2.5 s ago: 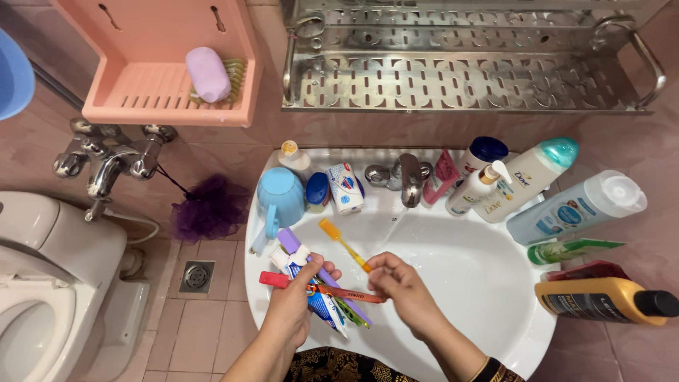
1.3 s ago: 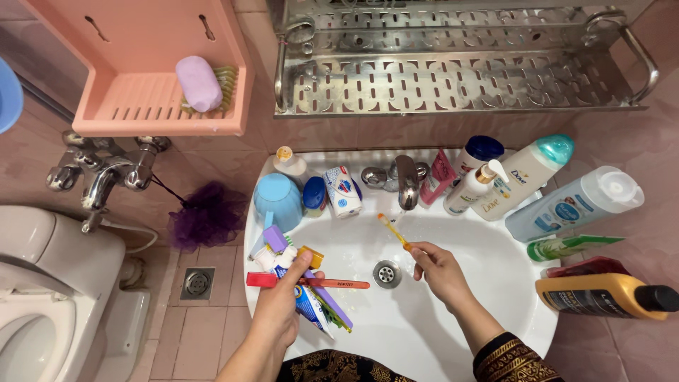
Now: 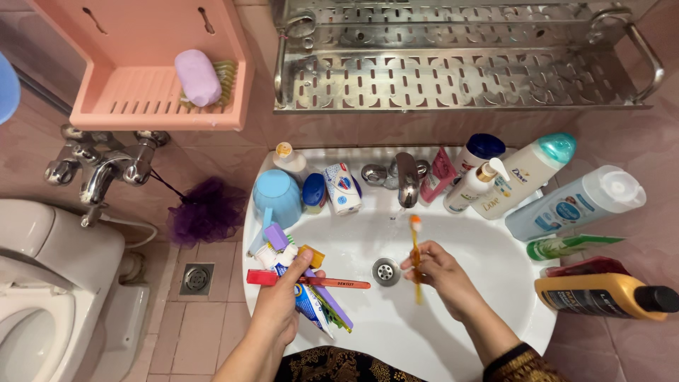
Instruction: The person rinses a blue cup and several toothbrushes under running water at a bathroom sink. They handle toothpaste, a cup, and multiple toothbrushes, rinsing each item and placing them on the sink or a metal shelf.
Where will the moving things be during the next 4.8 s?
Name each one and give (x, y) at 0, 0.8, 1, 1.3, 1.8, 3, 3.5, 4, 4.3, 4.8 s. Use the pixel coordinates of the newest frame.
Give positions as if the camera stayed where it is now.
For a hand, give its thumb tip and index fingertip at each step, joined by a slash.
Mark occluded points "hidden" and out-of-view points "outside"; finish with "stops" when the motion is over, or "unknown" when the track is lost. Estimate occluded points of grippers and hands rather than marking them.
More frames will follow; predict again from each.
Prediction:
yellow toothbrush: (417, 260) (400, 252) (396, 252) (403, 267) (405, 266) (395, 233) (388, 237) (391, 239) (398, 233) (400, 248)
red toothbrush cap: (262, 277) (255, 283) (256, 283) (254, 284) stops
right hand: (420, 258)/(411, 255) (397, 217)/(383, 219) (392, 212)/(382, 222) (391, 215)/(378, 231) (397, 223)/(382, 224) (383, 202)/(377, 225) (383, 217)/(381, 238) (389, 211)/(384, 228) (395, 198)/(393, 229) (398, 209)/(386, 224)

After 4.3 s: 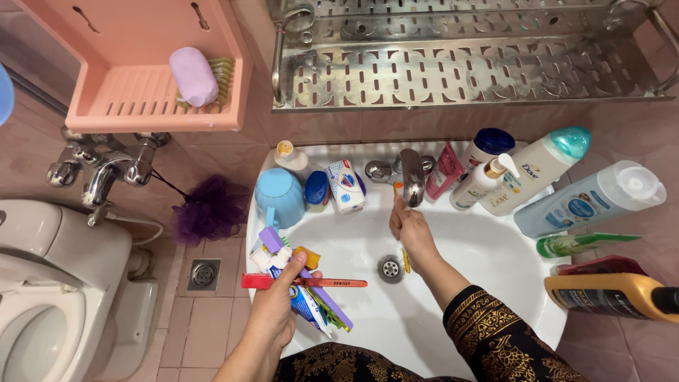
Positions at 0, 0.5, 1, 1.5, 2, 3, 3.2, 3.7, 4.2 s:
yellow toothbrush: (403, 229) (405, 244) (406, 260) (407, 251) (410, 252) (407, 248) (406, 249) (405, 255) (403, 255)
right hand: (400, 194)/(398, 225) (404, 205)/(391, 220) (398, 217)/(385, 223) (401, 212)/(390, 227) (407, 205)/(408, 237) (406, 208)/(401, 232) (403, 207)/(404, 237) (401, 218)/(394, 220) (402, 226)/(388, 218)

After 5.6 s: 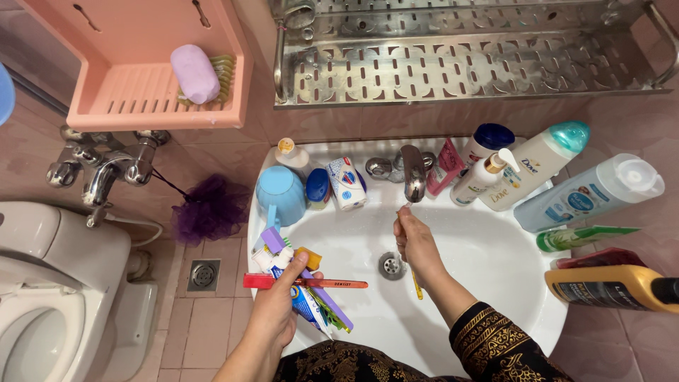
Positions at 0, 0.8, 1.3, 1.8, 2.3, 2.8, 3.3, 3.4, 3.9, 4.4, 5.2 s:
right hand: (405, 208)/(397, 234) (404, 212)/(396, 232) (405, 220)/(396, 233) (406, 209)/(404, 236) (406, 219)/(402, 236) (406, 212)/(405, 236) (408, 219)/(402, 234) (409, 213)/(402, 234) (404, 219)/(400, 236) stops

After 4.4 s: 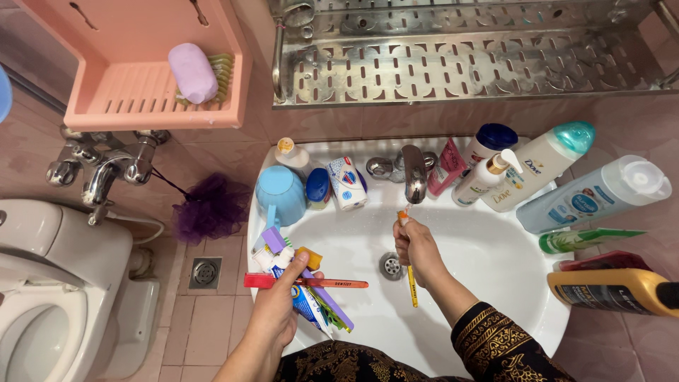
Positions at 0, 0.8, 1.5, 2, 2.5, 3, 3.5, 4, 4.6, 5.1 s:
yellow toothbrush: (410, 260) (410, 262) (410, 261) (411, 260) (412, 260) (413, 259) (454, 278) (437, 290) (340, 270) (315, 279)
yellow toothbrush cap: (310, 258) (309, 258) (308, 258) (310, 259) (310, 259) (309, 259) (315, 254) (311, 251) (287, 232) (277, 240)
red toothbrush: (310, 282) (309, 282) (308, 283) (310, 283) (310, 282) (309, 282) (313, 280) (303, 279) (265, 268) (253, 276)
red toothbrush cap: (259, 280) (259, 281) (257, 281) (259, 281) (259, 281) (258, 281) (262, 276) (250, 271) (210, 252) (205, 249)
bunch of toothbrushes and toothpaste tubes: (301, 286) (301, 287) (300, 287) (301, 287) (301, 288) (301, 288) (303, 284) (293, 283) (254, 267) (240, 265)
left hand: (303, 254)/(304, 252) (304, 255)/(304, 253) (302, 255)/(303, 253) (304, 254)/(304, 252) (303, 255)/(304, 253) (302, 255)/(303, 253) (306, 252)/(308, 251) (297, 249)/(301, 247) (261, 238)/(271, 231) (257, 246)/(269, 242)
right hand: (404, 226)/(399, 236) (406, 223)/(401, 240) (408, 218)/(401, 237) (408, 225)/(400, 237) (406, 211)/(397, 234) (409, 228)/(394, 234) (421, 271)/(429, 271) (410, 284)/(403, 268) (304, 284)/(297, 257) (269, 290)/(272, 272)

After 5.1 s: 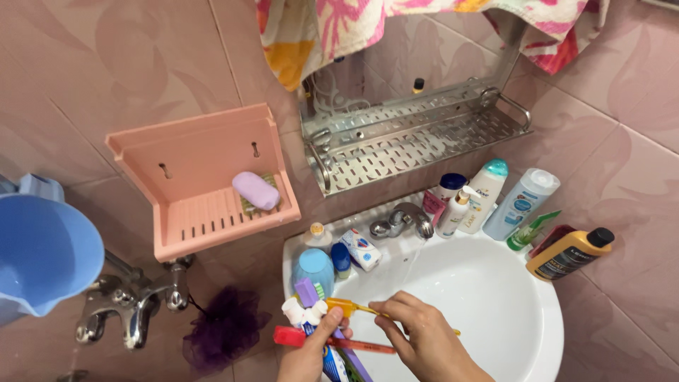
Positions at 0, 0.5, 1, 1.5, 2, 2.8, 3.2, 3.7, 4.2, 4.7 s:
yellow toothbrush: (393, 317) (379, 316) (386, 327) (397, 299) (427, 184) (413, 166) stops
yellow toothbrush cap: (341, 308) (332, 298) (335, 308) (363, 283) (392, 194) (375, 172) stops
red toothbrush: (338, 343) (324, 344) (320, 357) (320, 354) (303, 341) (366, 337) (388, 329) (394, 317) (405, 298) (421, 306)
red toothbrush cap: (289, 336) (271, 332) (273, 351) (271, 347) (271, 337) (315, 332) (340, 322) (345, 302) (363, 285) (389, 290)
bunch of toothbrushes and toothpaste tubes: (324, 337) (308, 333) (304, 337) (300, 327) (296, 316) (341, 322) (376, 326) (385, 334) (355, 322) (376, 315)
left hand: (336, 311)/(338, 310) (323, 311)/(320, 306) (325, 333)/(317, 316) (325, 328)/(314, 303) (321, 315)/(314, 296) (358, 303)/(350, 293) (380, 298)/(370, 286) (392, 303)/(384, 304) (353, 291)/(349, 286) (386, 292)/(379, 286)
right hand: (379, 323)/(373, 310) (365, 321)/(357, 305) (363, 324)/(355, 310) (384, 302)/(378, 281) (416, 195)/(412, 188) (422, 174)/(415, 162) (434, 304)/(427, 299) (419, 326)/(407, 321) (426, 308)/(421, 306) (414, 308)/(408, 308)

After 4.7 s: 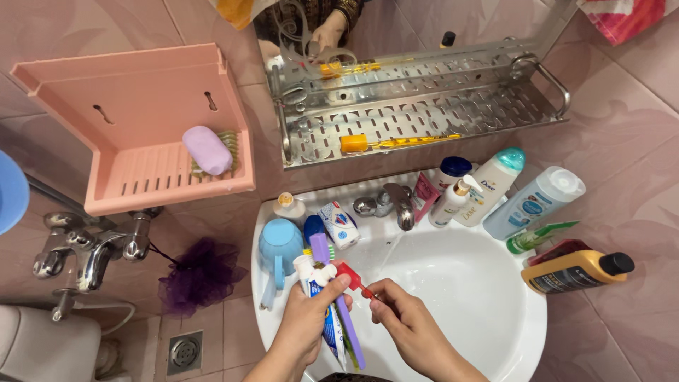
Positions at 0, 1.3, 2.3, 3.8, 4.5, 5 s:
red toothbrush: (380, 301) (406, 279) (407, 246) (418, 287) stops
red toothbrush cap: (349, 276) (311, 278) (320, 278) (318, 276) (318, 277) (315, 281)
bunch of toothbrushes and toothpaste tubes: (329, 300) (304, 311) stops
left hand: (345, 279)/(342, 268) (307, 279)/(306, 272) (317, 277)/(317, 270) (314, 277)/(316, 270) (313, 277)/(316, 271) (309, 281)/(313, 274)
right hand: (371, 302)/(365, 299) (398, 251)/(385, 245) (399, 240)/(398, 260) (396, 249)/(389, 250) (403, 252)/(394, 251) (399, 243)/(392, 260)

